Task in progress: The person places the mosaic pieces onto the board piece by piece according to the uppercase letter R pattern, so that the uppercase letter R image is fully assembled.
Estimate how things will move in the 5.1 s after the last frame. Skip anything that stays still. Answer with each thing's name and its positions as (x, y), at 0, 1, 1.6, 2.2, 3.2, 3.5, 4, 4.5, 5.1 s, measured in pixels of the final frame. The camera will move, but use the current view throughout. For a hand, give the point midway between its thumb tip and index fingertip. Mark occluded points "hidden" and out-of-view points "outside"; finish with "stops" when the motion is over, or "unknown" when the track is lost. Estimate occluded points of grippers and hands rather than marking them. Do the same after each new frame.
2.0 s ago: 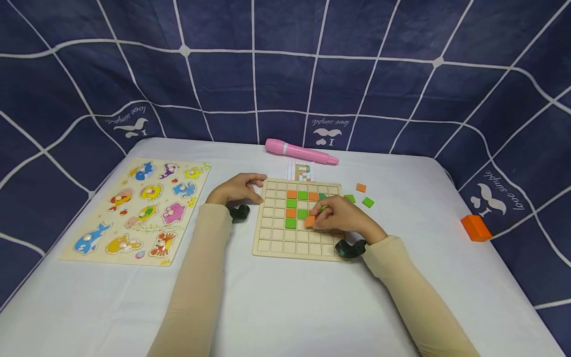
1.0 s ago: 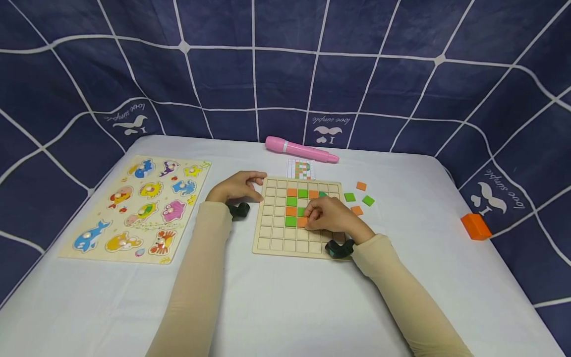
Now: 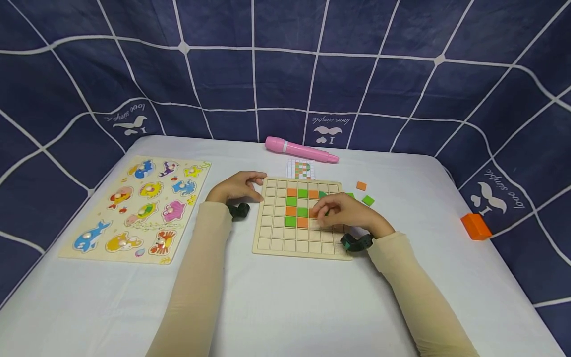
orange square mosaic tile: (361, 185) (361, 185) (361, 185) (361, 187) (361, 187) (360, 188) (351, 195) (334, 205) (312, 215)
right hand: (313, 219) (362, 179) (366, 182) (365, 187) (364, 189) (363, 190) (355, 196) (338, 207) (315, 218)

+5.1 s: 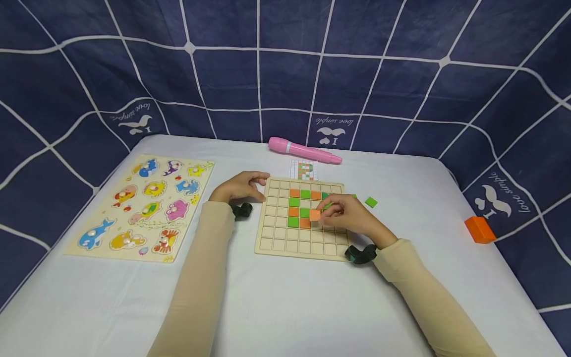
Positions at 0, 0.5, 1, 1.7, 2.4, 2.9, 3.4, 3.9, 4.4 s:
orange square mosaic tile: (315, 215) (304, 223) (297, 231) (292, 233) stops
right hand: (318, 219) (303, 226) (296, 234) (293, 238) (293, 238) (309, 228) (350, 198) (376, 191) (376, 193)

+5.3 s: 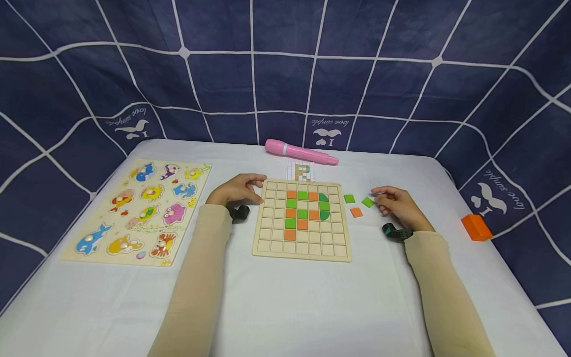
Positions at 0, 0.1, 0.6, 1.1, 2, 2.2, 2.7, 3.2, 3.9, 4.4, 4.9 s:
green square mosaic tile: (368, 202) (368, 202) (368, 202) (368, 202) (367, 196) (364, 194) (346, 198) (320, 210) (300, 232) (292, 244) (290, 246)
right hand: (373, 197) (373, 198) (370, 201) (369, 203) (370, 200) (366, 198) (347, 201) (324, 214) (300, 235) (293, 248) (290, 251)

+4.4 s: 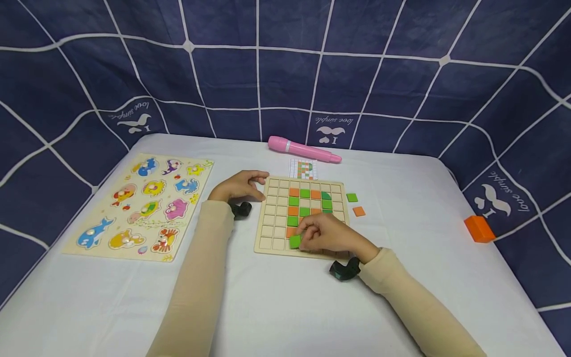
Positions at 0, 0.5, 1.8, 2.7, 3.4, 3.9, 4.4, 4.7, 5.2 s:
right hand: (295, 246) (293, 249) (311, 231) (367, 199) (365, 202) (365, 204) (365, 207) (363, 210) (362, 213)

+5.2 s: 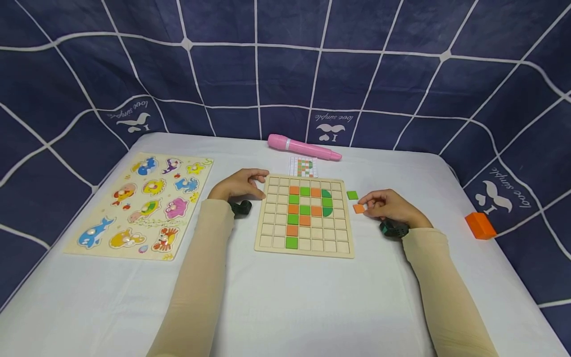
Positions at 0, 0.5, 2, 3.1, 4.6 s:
orange square mosaic tile: (359, 208) (357, 208) (331, 243) stops
right hand: (362, 211) (360, 213) (335, 249) (334, 247) (362, 194)

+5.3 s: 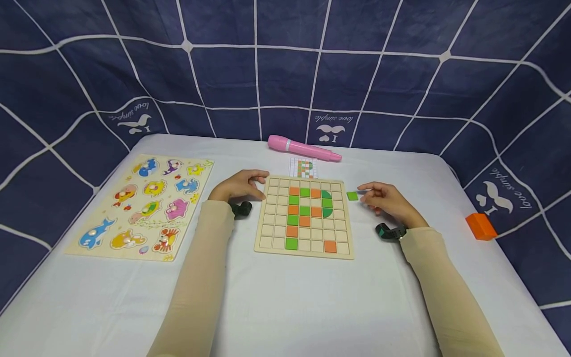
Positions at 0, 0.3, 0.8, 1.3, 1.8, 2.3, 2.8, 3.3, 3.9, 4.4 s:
green square mosaic tile: (352, 196) (352, 196) (352, 196) (352, 196) (353, 197) (348, 201) (334, 212) (321, 223) (318, 231) (317, 233)
right hand: (359, 196) (358, 196) (356, 197) (356, 199) (357, 201) (353, 206) (339, 217) (328, 227) (322, 236) (320, 237)

